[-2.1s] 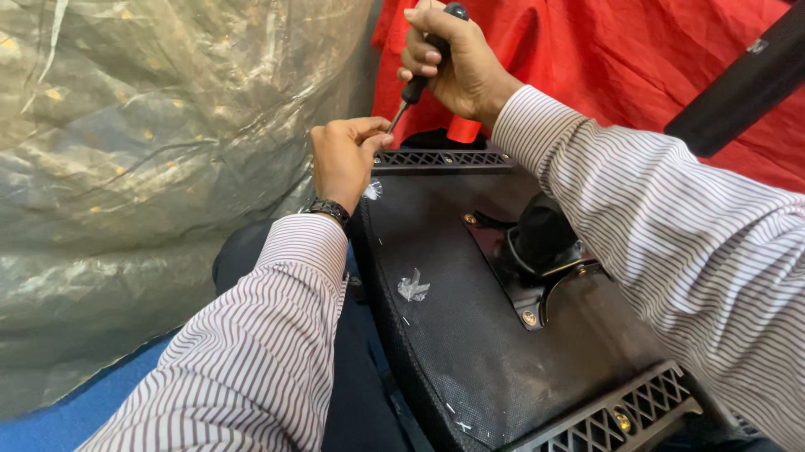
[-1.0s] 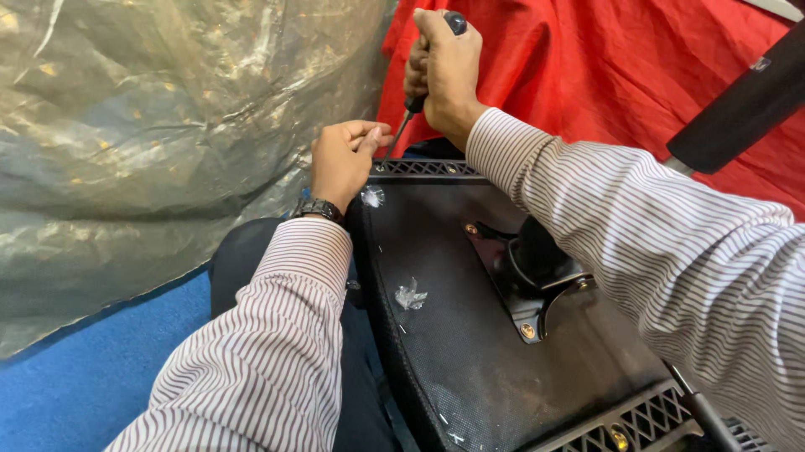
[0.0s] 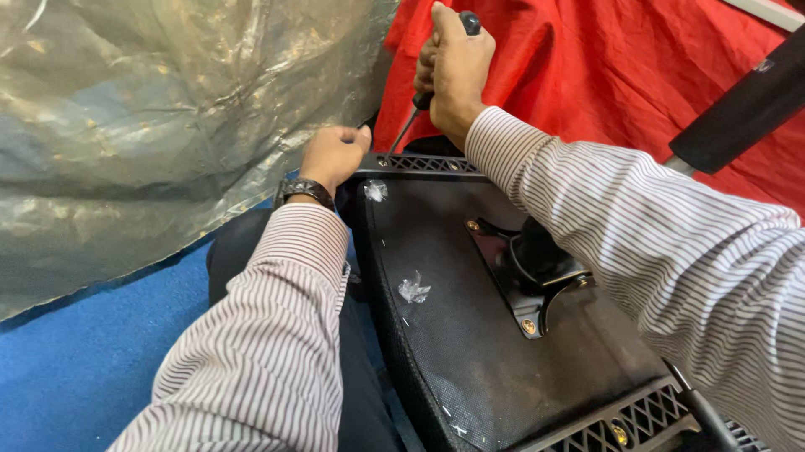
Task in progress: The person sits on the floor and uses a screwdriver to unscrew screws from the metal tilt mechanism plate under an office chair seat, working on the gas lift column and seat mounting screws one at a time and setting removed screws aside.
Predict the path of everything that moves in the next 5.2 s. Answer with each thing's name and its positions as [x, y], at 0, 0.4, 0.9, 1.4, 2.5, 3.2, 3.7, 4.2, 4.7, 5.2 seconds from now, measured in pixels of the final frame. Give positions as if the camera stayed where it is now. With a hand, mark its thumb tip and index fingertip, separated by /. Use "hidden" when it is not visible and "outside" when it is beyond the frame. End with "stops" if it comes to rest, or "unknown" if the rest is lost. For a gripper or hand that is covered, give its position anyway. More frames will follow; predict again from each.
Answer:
black-handled screwdriver: [429, 88] [449, 91] [759, 342] [618, 399] [565, 433] outside outside outside outside outside
black office chair: [531, 291] [525, 289] [561, 312] [562, 360] stops
left hand: [372, 135]/[366, 137] [375, 155]/[359, 138] [446, 249]/[365, 183] [410, 255]/[414, 248] [474, 434]/[483, 417] [465, 434]/[468, 411] [464, 451]/[468, 434] [462, 442]/[460, 425] [455, 449]/[462, 427] [454, 441]/[459, 414]
right hand: [432, 1]/[438, 36] outside/[472, 36] outside [745, 288]/[693, 340] [634, 280]/[603, 345] [658, 315]/[598, 355] [704, 352]/[621, 375] [720, 394]/[623, 395] [762, 430]/[647, 421] [693, 376]/[610, 403]

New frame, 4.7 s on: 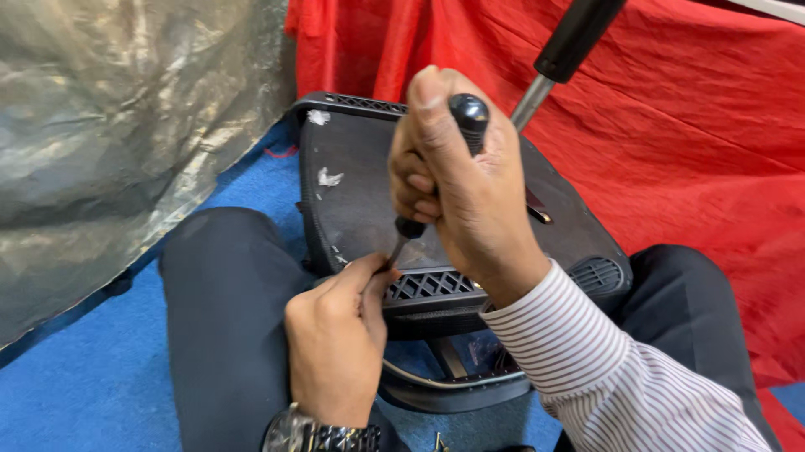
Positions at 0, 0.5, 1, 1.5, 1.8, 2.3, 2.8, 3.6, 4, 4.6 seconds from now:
black-handled screwdriver: [423, 205] [417, 197] [419, 199] [426, 198] [414, 197] [402, 208] [414, 204] [412, 205] [415, 205] [411, 210]
right hand: [429, 83]/[433, 146] [411, 80]/[417, 146] [414, 75]/[420, 148] [448, 69]/[438, 139] [406, 75]/[415, 137] [402, 92]/[390, 140] [437, 93]/[426, 158] [416, 85]/[425, 159] [418, 115]/[441, 165] [410, 113]/[432, 173]

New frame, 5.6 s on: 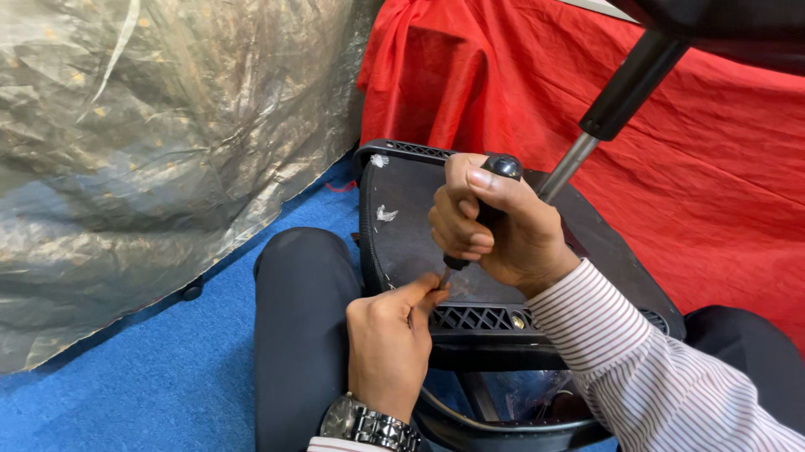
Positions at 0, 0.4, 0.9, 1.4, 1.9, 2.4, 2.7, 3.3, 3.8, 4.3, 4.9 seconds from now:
black-handled screwdriver: [467, 242] [465, 246] [474, 240] [465, 242] [469, 236] [463, 233] [465, 238] [484, 240] [467, 239] [472, 242] [530, 234]
left hand: [431, 289]/[436, 272] [425, 294]/[431, 278] [438, 291]/[437, 276] [426, 299]/[435, 275] [423, 297]/[435, 274] [427, 293]/[433, 273] [428, 294]/[432, 274] [419, 266]/[421, 259] [427, 293]/[443, 269] [435, 291]/[442, 273] [480, 285]/[478, 270]
right hand: [479, 171]/[484, 212] [457, 165]/[472, 217] [470, 167]/[492, 201] [458, 165]/[485, 205] [471, 153]/[494, 192] [459, 152]/[486, 189] [460, 159]/[487, 196] [498, 154]/[508, 195] [467, 161]/[483, 203] [481, 152]/[496, 198] [559, 149]/[575, 194]

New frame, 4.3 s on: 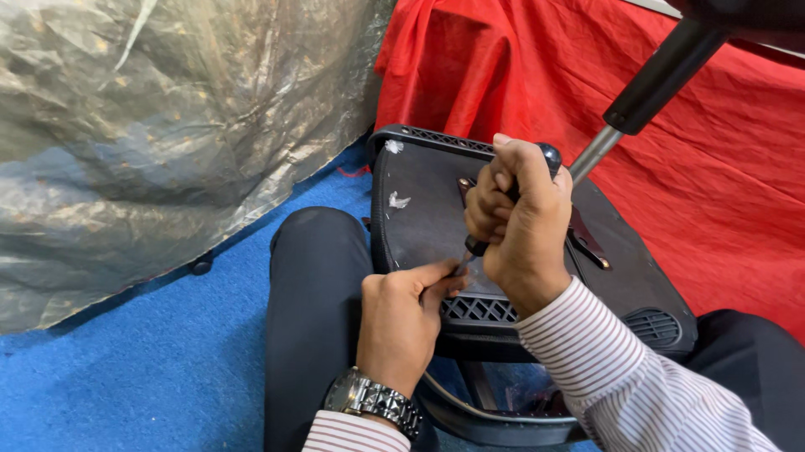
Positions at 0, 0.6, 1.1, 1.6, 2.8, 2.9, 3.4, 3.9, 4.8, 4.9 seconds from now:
black-handled screwdriver: [489, 229] [549, 224] [619, 236] [609, 237] [619, 238] [619, 239] [609, 242] [615, 254] [769, 259] [761, 267]
left hand: [446, 277]/[455, 259] [493, 274]/[492, 258] [569, 283]/[564, 269] [572, 283]/[567, 269] [567, 286]/[563, 275] [568, 288]/[564, 276] [560, 287]/[558, 273] [548, 292]/[553, 281] [581, 311]/[555, 284] [600, 300]/[579, 272]
right hand: [506, 135]/[518, 185] [586, 137]/[599, 185] [685, 192]/[681, 223] [654, 179]/[663, 207] [657, 168]/[665, 205] [665, 174]/[669, 210] [646, 179]/[655, 215] [665, 187]/[664, 229] outside outside

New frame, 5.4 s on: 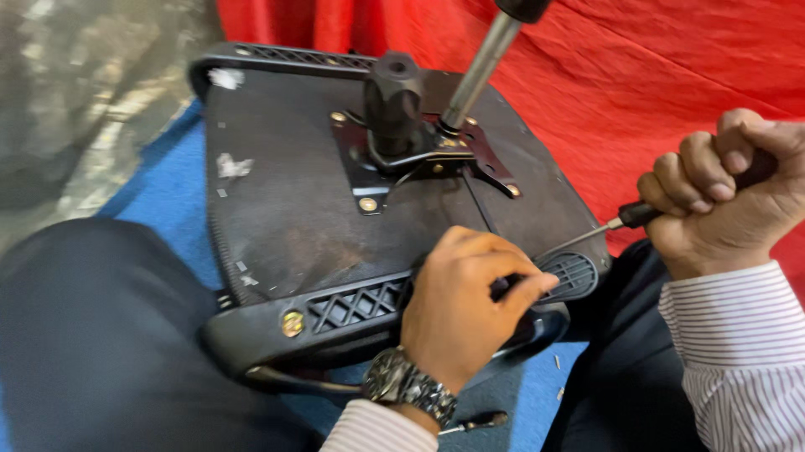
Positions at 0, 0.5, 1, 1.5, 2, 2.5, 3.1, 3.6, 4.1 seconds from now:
black-handled screwdriver: [657, 206] [634, 206] [621, 202] [601, 205] [596, 211] [608, 198] [603, 206] [605, 221] [612, 204]
left hand: [548, 284]/[530, 271] [520, 223]/[518, 211] [557, 234]/[566, 223] [545, 226]/[559, 216] [573, 244]/[568, 226] [566, 237]/[570, 228] [558, 237]/[569, 230] [555, 246]/[564, 235] [556, 241]/[569, 228]
right hand: [769, 109]/[741, 179] [739, 116]/[718, 182] [708, 137]/[707, 170] [655, 146]/[674, 179] [651, 141]/[666, 182] [691, 101]/[681, 159] [701, 114]/[661, 179] [717, 125]/[667, 179] [702, 101]/[666, 172]

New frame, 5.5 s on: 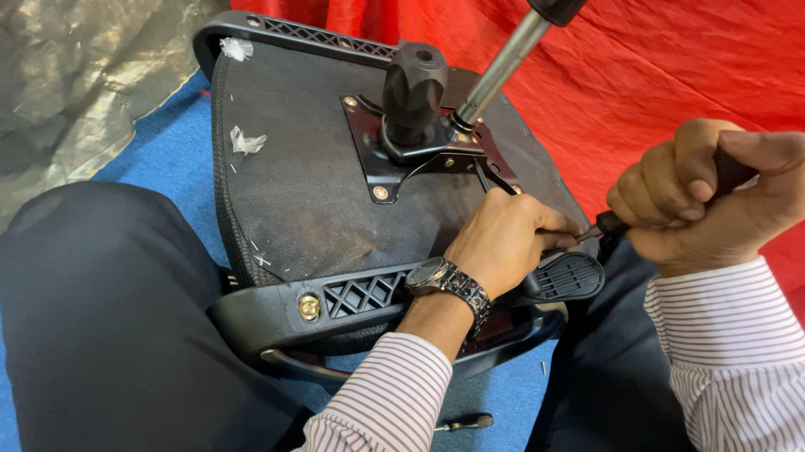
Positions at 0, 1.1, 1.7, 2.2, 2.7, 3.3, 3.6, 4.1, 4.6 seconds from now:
black-handled screwdriver: [631, 212] [622, 222] [621, 210] [632, 203] [635, 226] [651, 219] [668, 234] [622, 238] [601, 255]
left hand: [566, 238]/[576, 225] [562, 245]/[570, 233] [568, 245]/[571, 231] [570, 242]/[575, 231] [564, 247]/[566, 240] [568, 239]/[568, 237] [573, 235]/[560, 236] [572, 243]/[519, 259] [468, 264]/[431, 252]
right hand: [754, 127]/[706, 200] [724, 136]/[683, 201] [714, 111]/[681, 169] [735, 90]/[687, 167] [770, 137]/[703, 194] [776, 138]/[718, 192] outside/[731, 216] [764, 135]/[676, 198] [765, 171]/[678, 217]

